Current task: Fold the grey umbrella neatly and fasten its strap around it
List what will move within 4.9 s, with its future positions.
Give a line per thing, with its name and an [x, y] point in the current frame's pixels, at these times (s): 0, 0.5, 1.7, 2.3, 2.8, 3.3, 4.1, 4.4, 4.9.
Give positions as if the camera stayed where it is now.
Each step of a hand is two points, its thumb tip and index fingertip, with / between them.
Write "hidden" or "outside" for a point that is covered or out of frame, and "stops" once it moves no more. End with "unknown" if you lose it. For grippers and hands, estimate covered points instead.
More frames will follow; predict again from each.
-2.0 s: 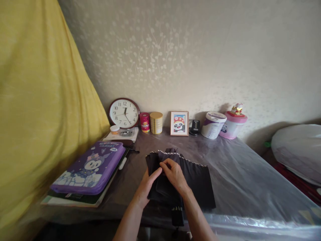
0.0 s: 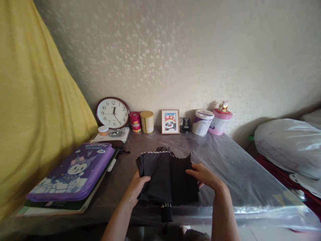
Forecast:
right hand: [186, 172]/[192, 175] [163, 164]/[167, 171] [156, 174]/[152, 176] [193, 165]/[193, 170] [191, 166]/[192, 169] [186, 170]/[186, 174] [155, 167]/[156, 174] [157, 168]/[151, 170] [182, 163]/[177, 163]

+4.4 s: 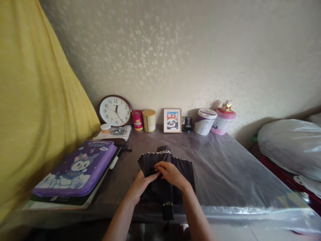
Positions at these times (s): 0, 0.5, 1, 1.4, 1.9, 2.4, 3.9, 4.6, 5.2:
right hand: [159, 167]/[153, 169] [183, 162]/[179, 162] [191, 160]/[189, 158] [191, 161]/[190, 163] [190, 159]/[189, 163] [181, 159]/[180, 163] [189, 160]/[187, 161] [189, 162]/[188, 164] [188, 162]/[187, 166]

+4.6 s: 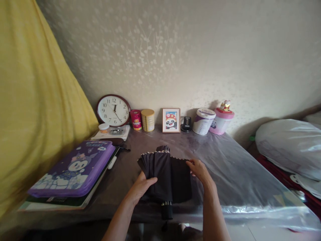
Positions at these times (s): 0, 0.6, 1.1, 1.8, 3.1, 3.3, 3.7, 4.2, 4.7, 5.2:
right hand: [187, 162]/[187, 164] [187, 162]/[186, 166] [186, 163]/[185, 168] [184, 165]/[185, 170] [181, 161]/[183, 168] [177, 158]/[178, 166] [167, 159]/[167, 166] [161, 162]/[160, 168] [159, 163]/[156, 167] [163, 162]/[159, 164]

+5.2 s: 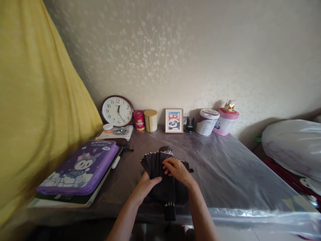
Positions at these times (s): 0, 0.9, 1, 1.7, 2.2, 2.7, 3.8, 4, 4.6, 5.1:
right hand: [166, 163]/[162, 165] [191, 163]/[189, 168] [190, 163]/[188, 168] [189, 161]/[188, 168] [185, 165]/[187, 171] [183, 164]/[184, 170] [170, 162]/[170, 168] [168, 164]/[167, 168] [167, 168]/[161, 169] [174, 159]/[171, 158]

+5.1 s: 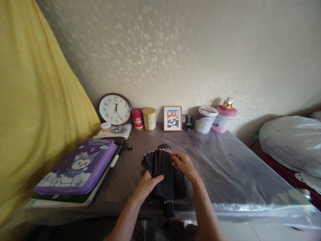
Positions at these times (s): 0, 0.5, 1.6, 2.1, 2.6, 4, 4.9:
right hand: [173, 157]/[169, 156] [188, 158]/[184, 160] [182, 165]/[181, 166] [182, 164]/[179, 160] [176, 159]/[177, 153] [170, 158]/[170, 158] [167, 154]/[166, 155]

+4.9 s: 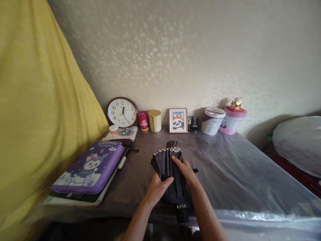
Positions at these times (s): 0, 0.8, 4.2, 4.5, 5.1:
dark grey folding umbrella: [173, 177] [183, 163] [188, 169] stops
left hand: [172, 176]/[170, 167] [182, 188]/[190, 189] [191, 203]/[189, 203] [188, 198]/[187, 196] [189, 196]/[185, 200]
right hand: [173, 157]/[172, 157] [193, 148]/[183, 151] [196, 147]/[192, 147] [195, 147]/[194, 145] [196, 147]/[195, 145]

